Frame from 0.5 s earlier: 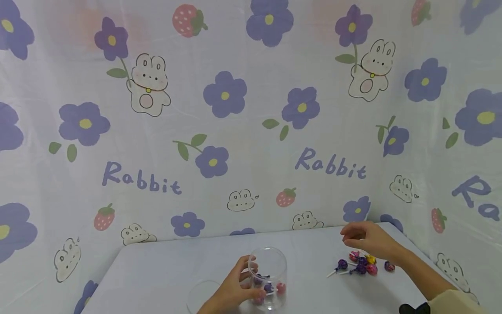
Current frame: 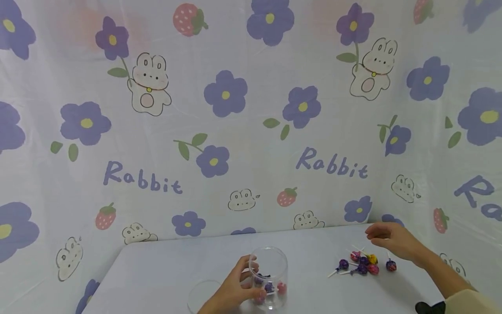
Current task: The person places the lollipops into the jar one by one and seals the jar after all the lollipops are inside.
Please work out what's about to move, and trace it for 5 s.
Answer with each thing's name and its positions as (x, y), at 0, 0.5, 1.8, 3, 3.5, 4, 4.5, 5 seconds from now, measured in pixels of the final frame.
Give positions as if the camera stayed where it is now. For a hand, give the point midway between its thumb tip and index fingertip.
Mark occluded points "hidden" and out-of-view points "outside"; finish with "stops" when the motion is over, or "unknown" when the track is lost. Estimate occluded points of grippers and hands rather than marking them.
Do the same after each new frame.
purple lollipop: (391, 265) (391, 265) (385, 260) (361, 236) (329, 235) (312, 236) (290, 239) (272, 248)
right hand: (361, 231) (382, 240) (384, 251) (363, 233) (335, 231) (318, 231) (299, 233) (284, 240)

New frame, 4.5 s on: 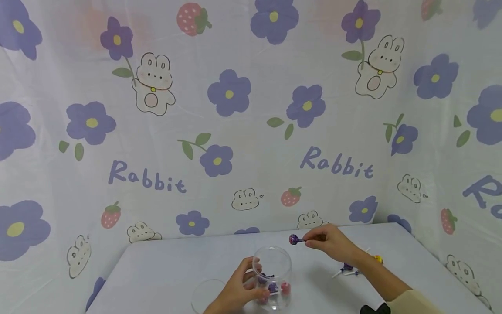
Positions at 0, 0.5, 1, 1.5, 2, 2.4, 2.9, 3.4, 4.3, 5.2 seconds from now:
purple lollipop: (294, 239) (276, 248) (264, 257) (265, 283) (265, 283) hidden hidden hidden hidden hidden
yellow lollipop: (378, 259) (378, 259) (378, 259) (378, 259) (378, 259) (378, 259) hidden hidden hidden (371, 249)
right hand: (303, 233) (288, 240) (276, 246) (274, 244) (283, 244) (300, 242) (322, 239) (342, 233) (354, 239) (370, 234)

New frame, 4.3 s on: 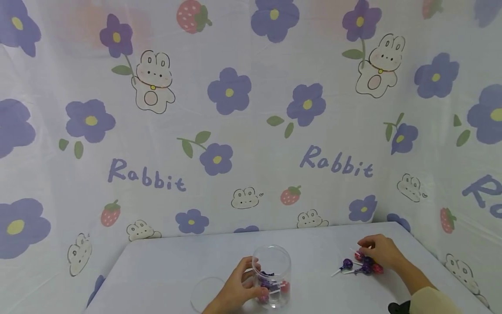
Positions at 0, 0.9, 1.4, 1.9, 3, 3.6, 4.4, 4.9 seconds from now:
yellow lollipop: hidden (370, 248) (358, 240) (349, 237) (301, 240) (273, 252) (280, 276) (280, 276)
right hand: (354, 238) (369, 233) (364, 229) (356, 227) (313, 227) (287, 235) (281, 242) (292, 240)

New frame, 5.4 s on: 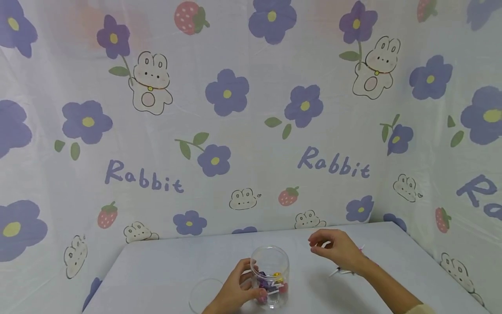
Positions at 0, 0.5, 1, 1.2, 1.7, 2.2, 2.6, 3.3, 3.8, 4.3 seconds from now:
purple lollipop: (365, 260) (365, 260) (365, 260) (365, 260) (367, 259) (369, 258) (365, 246) (343, 239) (318, 238) (299, 239)
right hand: (308, 237) (332, 236) (348, 239) (347, 238) (341, 242) (354, 238) (361, 226) (349, 219) (329, 221) (311, 222)

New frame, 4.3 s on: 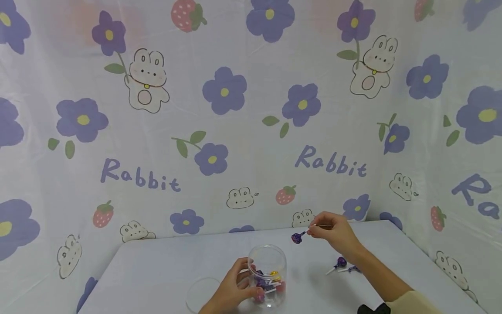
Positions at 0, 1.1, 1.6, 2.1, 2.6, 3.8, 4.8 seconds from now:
purple lollipop: (296, 238) (256, 269) (256, 279) hidden hidden hidden hidden
pink lollipop: (353, 253) (353, 253) (353, 253) (353, 253) (353, 253) (353, 253) (343, 241)
right hand: (308, 221) (264, 247) (257, 252) (270, 241) (301, 227) (352, 241) (347, 233)

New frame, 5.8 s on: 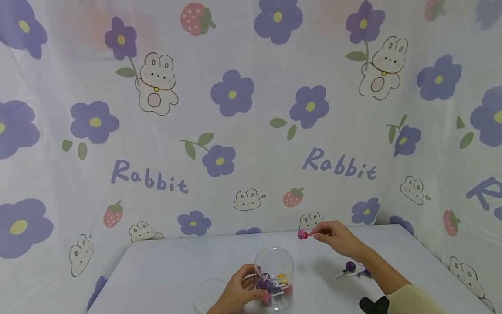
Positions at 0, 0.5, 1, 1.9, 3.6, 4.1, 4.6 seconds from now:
pink lollipop: (303, 235) (283, 243) (268, 258) (274, 276) stops
right hand: (311, 228) (293, 233) (279, 246) (282, 245) (352, 248) (355, 252) unknown

